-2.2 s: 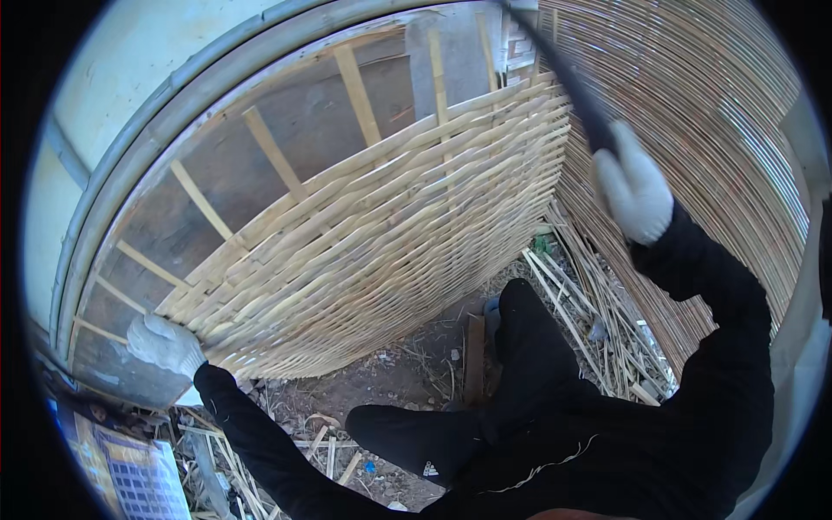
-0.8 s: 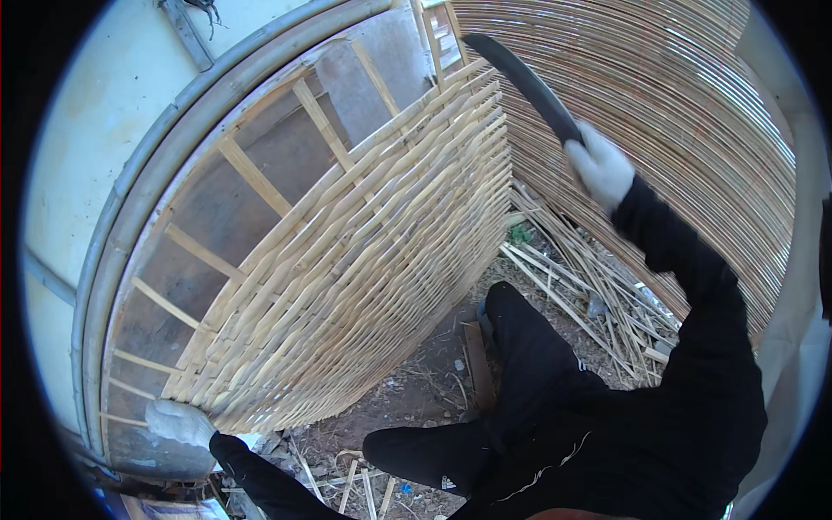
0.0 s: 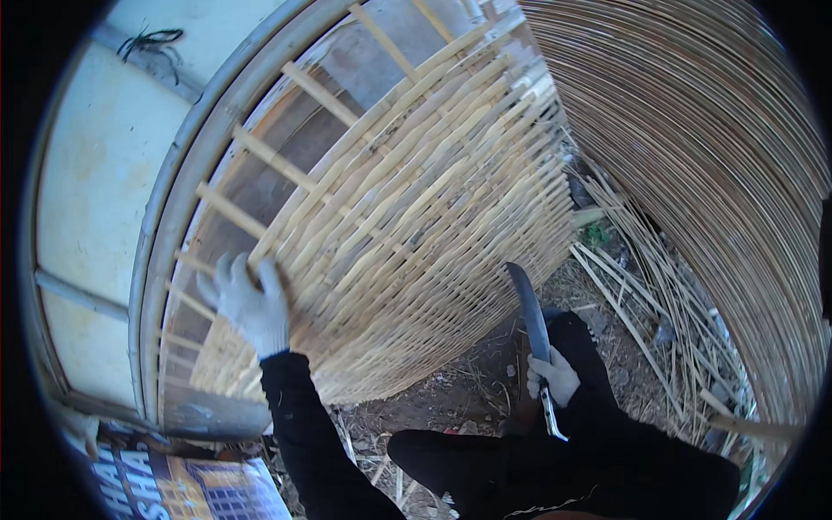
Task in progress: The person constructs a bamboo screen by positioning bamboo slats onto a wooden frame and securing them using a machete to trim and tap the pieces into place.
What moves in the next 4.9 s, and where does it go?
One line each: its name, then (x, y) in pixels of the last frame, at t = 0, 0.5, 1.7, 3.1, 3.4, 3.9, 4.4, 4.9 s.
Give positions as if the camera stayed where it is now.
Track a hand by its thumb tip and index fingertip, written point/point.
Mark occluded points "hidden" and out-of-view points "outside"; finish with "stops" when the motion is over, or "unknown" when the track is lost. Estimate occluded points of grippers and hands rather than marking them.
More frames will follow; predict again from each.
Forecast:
machete: (537, 335) (563, 409) (490, 462) (514, 458) (530, 466) (523, 476) (526, 471) (524, 462)
woven bamboo panel: (403, 240) (402, 265) (392, 298) (391, 285) (391, 285) (391, 285) (391, 285) (390, 270)
left hand: (260, 262)/(237, 253) (290, 331)/(262, 333) (324, 376)/(263, 373) (460, 479)/(459, 464) (498, 475)/(495, 466) (505, 474)/(503, 466) (505, 472)/(503, 459) (264, 406)/(218, 407)
right hand: (530, 359)/(533, 358) (563, 430)/(562, 425) (497, 477)/(500, 473) (512, 468)/(515, 463) (514, 458)/(520, 458) (511, 466)/(514, 471) (515, 464)/(519, 474) (519, 457)/(524, 467)

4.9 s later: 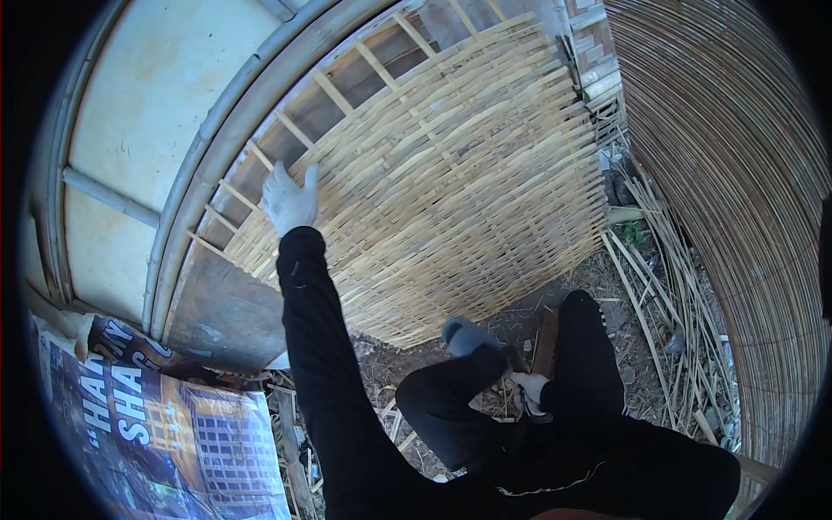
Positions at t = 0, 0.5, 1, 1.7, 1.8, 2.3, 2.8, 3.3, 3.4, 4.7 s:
machete: (516, 383) (519, 385) (525, 355) (536, 359) (531, 373) (522, 399) (521, 411) (527, 408) (527, 406) (540, 390)
woven bamboo panel: (435, 195) (433, 198) (461, 210) (441, 198) (479, 231) stops
left hand: (316, 169)/(279, 163) (304, 184)/(275, 184) (274, 206)/(272, 241) (316, 180)/(304, 186) (350, 219)/(337, 220) (516, 367)/(518, 354) (517, 365)/(512, 359) (507, 366)/(502, 360) (509, 367)/(504, 361) (486, 390)/(486, 384)
right hand: (512, 375)/(515, 390) (511, 383)/(517, 396) (516, 356)/(520, 368) (526, 362)/(531, 374) (527, 375)/(532, 387) (517, 381)/(518, 393) (513, 396)/(520, 407) (515, 396)/(522, 406) (515, 395)/(523, 404) (549, 412)/(549, 419)

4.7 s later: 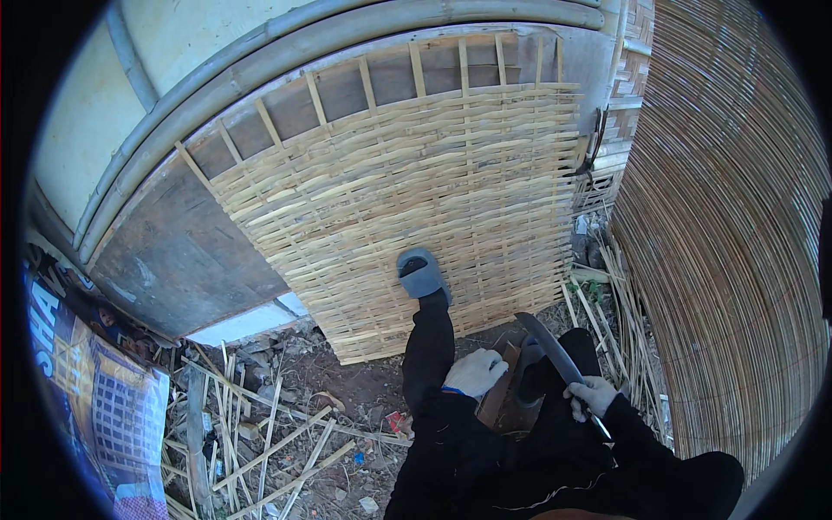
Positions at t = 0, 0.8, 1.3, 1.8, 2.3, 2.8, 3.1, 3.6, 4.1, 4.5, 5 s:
machete: (562, 364) (561, 389) (556, 406) (553, 425) (568, 433) (598, 462) hidden hidden hidden (604, 451) (627, 378)
long bamboo strip: hidden hidden outside outside outside outside outside outside (302, 489) (207, 433) (144, 303)
left hand: (504, 365)/(497, 363) (418, 369)/(418, 361) (447, 497)/(451, 501) (432, 511)/(435, 513) (425, 515)/(430, 517) outside outside outside (389, 504)/(388, 503) (355, 461)/(351, 457) (433, 395)/(432, 386)
right hand: (572, 387)/(569, 397) (566, 405)/(563, 414) (565, 417)/(561, 426) (563, 439)/(564, 445) (573, 450)/(575, 452) (587, 452)/(589, 455) (590, 445)/(594, 446) (586, 446)/(588, 449) (599, 430)/(597, 439) (599, 401)/(595, 414) (620, 387)/(619, 390)

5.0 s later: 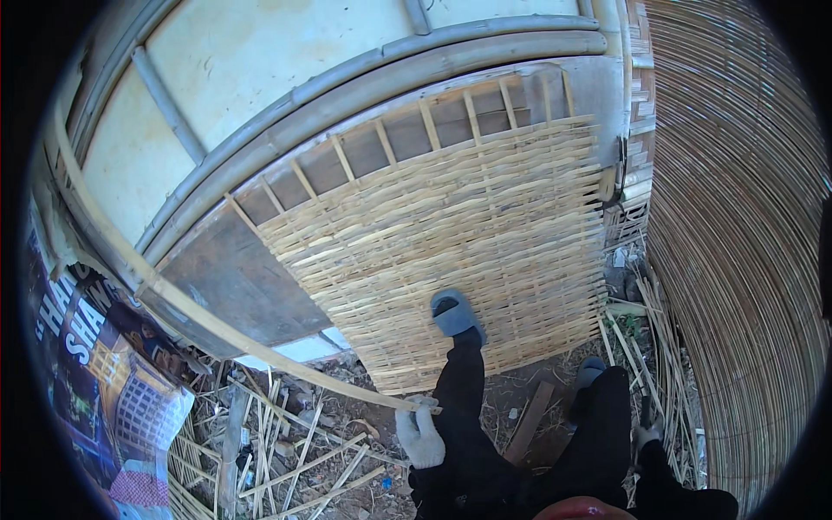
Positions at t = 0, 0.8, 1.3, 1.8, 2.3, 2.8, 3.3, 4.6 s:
woven bamboo panel: (449, 253) (449, 253) (449, 253) (449, 253) (467, 229) (458, 230) (445, 244) (429, 292)
long bamboo strip: (195, 312) (378, 191) (567, 203) (553, 171) (438, 124) (456, 149) (432, 205) (207, 253)
left hand: (421, 408)/(421, 400) (492, 406)/(492, 398) (507, 431)/(508, 421) (490, 348)/(487, 336) (392, 147)/(366, 140) (395, 151)/(374, 161) (356, 169)/(338, 176) (288, 290)/(274, 294)
right hand: (636, 422)/(636, 426) (633, 449)/(645, 444) (573, 343)/(561, 332) (570, 286)/(559, 284) (595, 249)/(594, 238) (611, 254)/(607, 240) (593, 270)/(591, 259) (406, 144)/(409, 133)

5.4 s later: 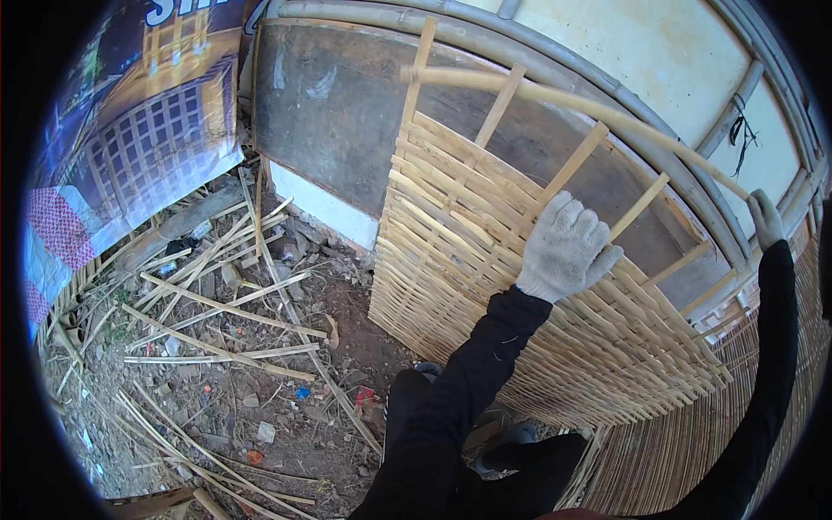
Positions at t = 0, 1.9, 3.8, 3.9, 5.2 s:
woven bamboo panel: (526, 292) (554, 278) (575, 276) (576, 276) (614, 263)
long bamboo strip: (611, 117) (664, 163) (633, 197) (630, 201) (652, 143)
left hand: (615, 249)/(596, 241) (611, 216)/(599, 210) (625, 216)/(617, 210) (624, 215)/(617, 209) (641, 200)/(624, 209)
right hand: (751, 198)/(751, 201) (786, 297)/(794, 310) (731, 321)/(731, 327) (729, 321)/(730, 327) (757, 201)/(761, 203)

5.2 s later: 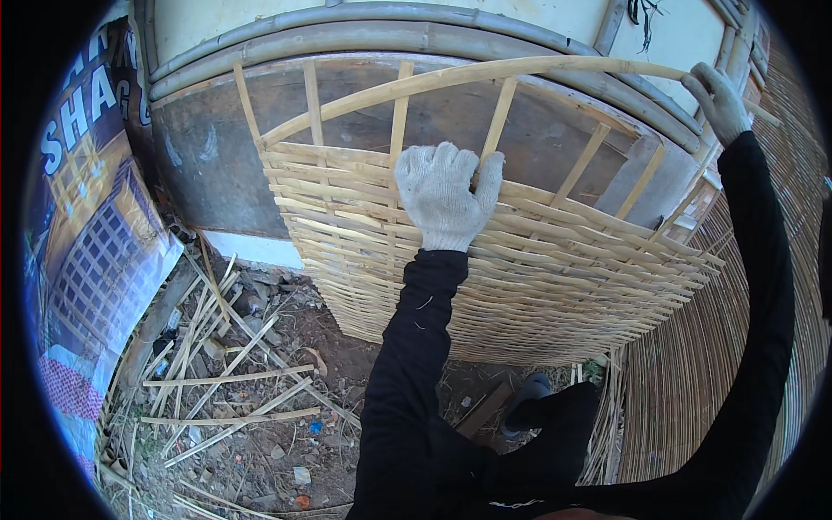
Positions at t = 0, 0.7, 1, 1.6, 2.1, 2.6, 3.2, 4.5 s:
woven bamboo panel: (468, 260) (474, 253) (493, 257) (490, 266) (496, 263) (499, 260) (485, 272) (565, 226)
long bamboo strip: (520, 66) (535, 78) (567, 78) (566, 98) (574, 103) (566, 103) (548, 109) (546, 89)
left hand: (498, 155)/(476, 177) (502, 148)/(479, 172) (512, 140)/(490, 158) (507, 148)/(485, 165) (509, 144)/(487, 160) (507, 144)/(485, 159) (501, 150)/(480, 168) (530, 131)/(516, 149)
right hand: (687, 79)/(695, 80) (692, 102)/(701, 106) (725, 127)/(739, 139) (725, 179)/(740, 192) (734, 194)/(748, 206) (718, 183)/(732, 191) (710, 203)/(726, 214) (693, 131)/(699, 136)

